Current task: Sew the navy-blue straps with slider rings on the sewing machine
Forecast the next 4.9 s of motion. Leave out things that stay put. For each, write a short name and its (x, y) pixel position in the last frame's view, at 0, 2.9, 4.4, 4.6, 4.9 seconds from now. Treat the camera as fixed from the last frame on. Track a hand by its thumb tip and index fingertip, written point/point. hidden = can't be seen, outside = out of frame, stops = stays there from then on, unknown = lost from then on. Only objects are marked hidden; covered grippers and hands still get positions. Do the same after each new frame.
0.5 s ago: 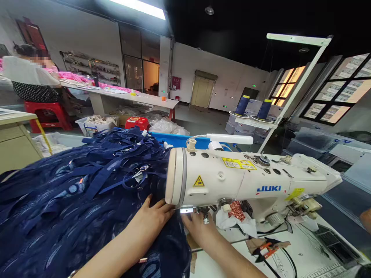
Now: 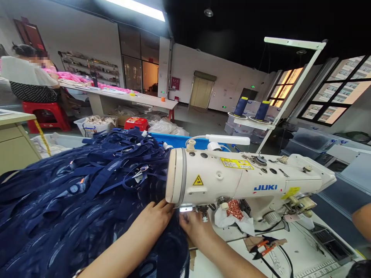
bundle of navy-blue garments with straps: (93, 201) (43, 211) (80, 200) stops
left hand: (166, 214)/(172, 215) (100, 268)/(137, 228) (172, 216)/(175, 220) (173, 222)/(177, 224) (179, 223)/(176, 227)
right hand: (185, 212)/(183, 214) (132, 172)/(146, 154) (175, 229)/(180, 228) (172, 217)/(174, 220) (177, 215)/(177, 226)

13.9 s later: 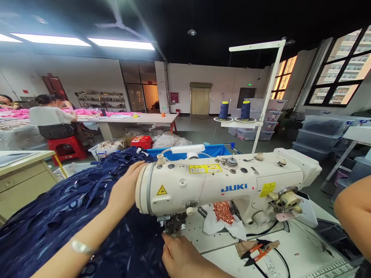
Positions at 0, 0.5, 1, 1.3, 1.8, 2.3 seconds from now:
right hand: (168, 248)/(162, 248) (167, 250)/(157, 247) (172, 242)/(164, 237) (171, 243)/(163, 236) (173, 229)/(170, 227) (175, 226)/(175, 225)

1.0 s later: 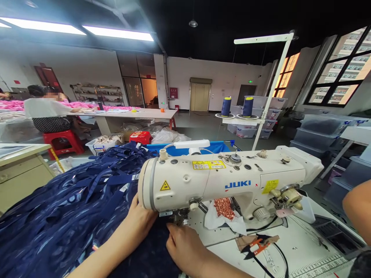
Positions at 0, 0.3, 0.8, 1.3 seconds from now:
bundle of navy-blue garments with straps: (87, 212) (86, 211) (92, 206) (87, 213)
left hand: (155, 215)/(164, 216) (152, 226)/(166, 218) (155, 224)/(171, 218) (156, 225)/(170, 222)
right hand: (173, 236)/(165, 231) (173, 237)/(164, 230) (175, 223)/(171, 221) (176, 221)/(176, 220)

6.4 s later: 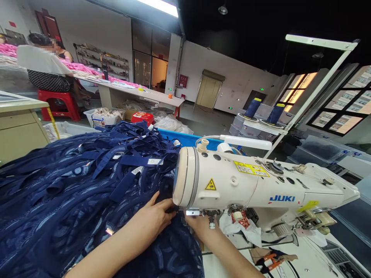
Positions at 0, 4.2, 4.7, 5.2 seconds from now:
bundle of navy-blue garments with straps: (99, 197) (111, 181) (93, 196) (93, 196)
left hand: (169, 217)/(177, 218) (166, 204)/(173, 207) (180, 230)/(185, 233) (176, 222)/(179, 227)
right hand: (191, 213)/(183, 211) (191, 215)/(193, 220) (180, 228)/(178, 235) (183, 223)/(179, 228)

